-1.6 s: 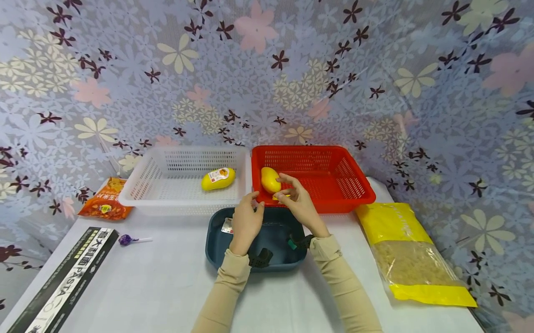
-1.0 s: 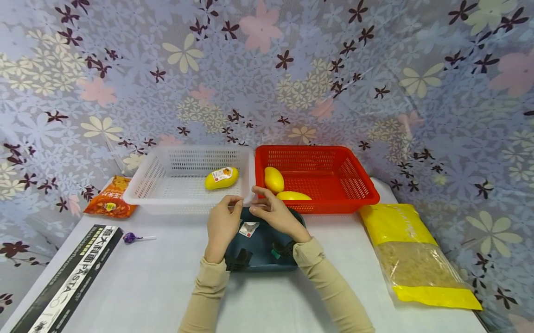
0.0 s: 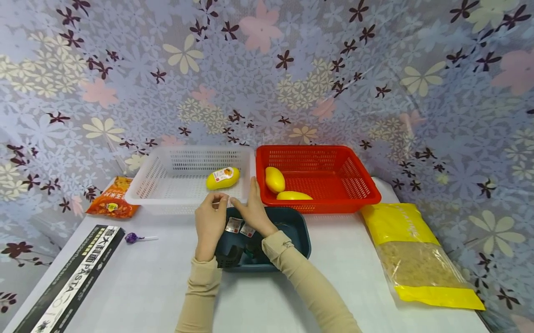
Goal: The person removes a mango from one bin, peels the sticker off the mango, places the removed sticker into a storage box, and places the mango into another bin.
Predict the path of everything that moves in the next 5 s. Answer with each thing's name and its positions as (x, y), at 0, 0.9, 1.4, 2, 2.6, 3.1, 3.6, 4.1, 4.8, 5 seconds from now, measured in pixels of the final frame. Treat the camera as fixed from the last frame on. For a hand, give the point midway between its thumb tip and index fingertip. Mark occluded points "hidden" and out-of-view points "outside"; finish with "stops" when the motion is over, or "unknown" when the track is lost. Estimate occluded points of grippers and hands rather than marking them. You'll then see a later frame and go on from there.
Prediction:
yellow mango: (223, 179) (223, 179) (223, 179) (223, 179) (226, 177) (225, 176) (226, 171) (223, 164) (230, 189) (234, 206)
white printed fruit sticker: (224, 174) (224, 174) (224, 174) (224, 174) (226, 172) (224, 170) (227, 165) (225, 159) (229, 185) (234, 202)
left hand: (233, 195) (216, 167) (217, 167) (221, 161) (231, 173) (229, 176) (230, 169) (227, 163) (230, 192) (234, 208)

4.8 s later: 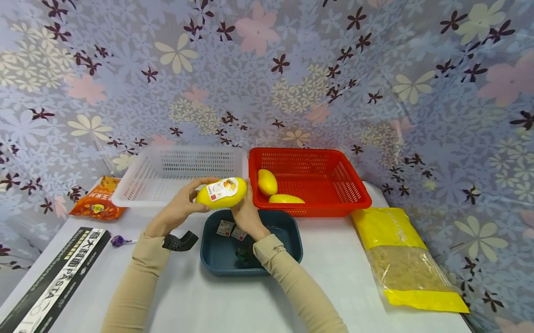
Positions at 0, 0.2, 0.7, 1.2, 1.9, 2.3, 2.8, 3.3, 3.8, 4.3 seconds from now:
yellow mango: (222, 192) (226, 210) (237, 260) (257, 302) (267, 304) (252, 303) (254, 302) (256, 302) stops
white printed fruit sticker: (222, 189) (227, 207) (239, 257) (259, 300) (270, 301) (254, 301) (256, 301) (258, 302) (260, 302) (262, 306)
left hand: (222, 195) (226, 212) (236, 256) (255, 294) (266, 298) (246, 300) (244, 301) (248, 300) (254, 293) (258, 301)

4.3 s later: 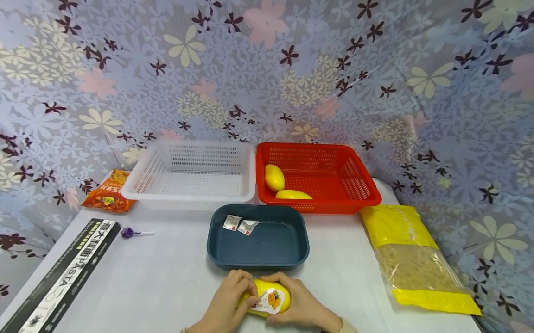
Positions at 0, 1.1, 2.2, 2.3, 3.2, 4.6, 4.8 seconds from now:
yellow mango: (264, 298) (261, 299) (261, 299) (261, 299) (266, 299) (310, 247) (316, 224)
white printed fruit sticker: (268, 301) (234, 237) (234, 242) hidden hidden (230, 242) (230, 242)
left hand: (264, 295) (245, 226) (254, 238) (257, 234) (275, 207) (280, 186) (280, 186)
right hand: (269, 296) (268, 295) (268, 296) (268, 295) (275, 293) (320, 245) (326, 223)

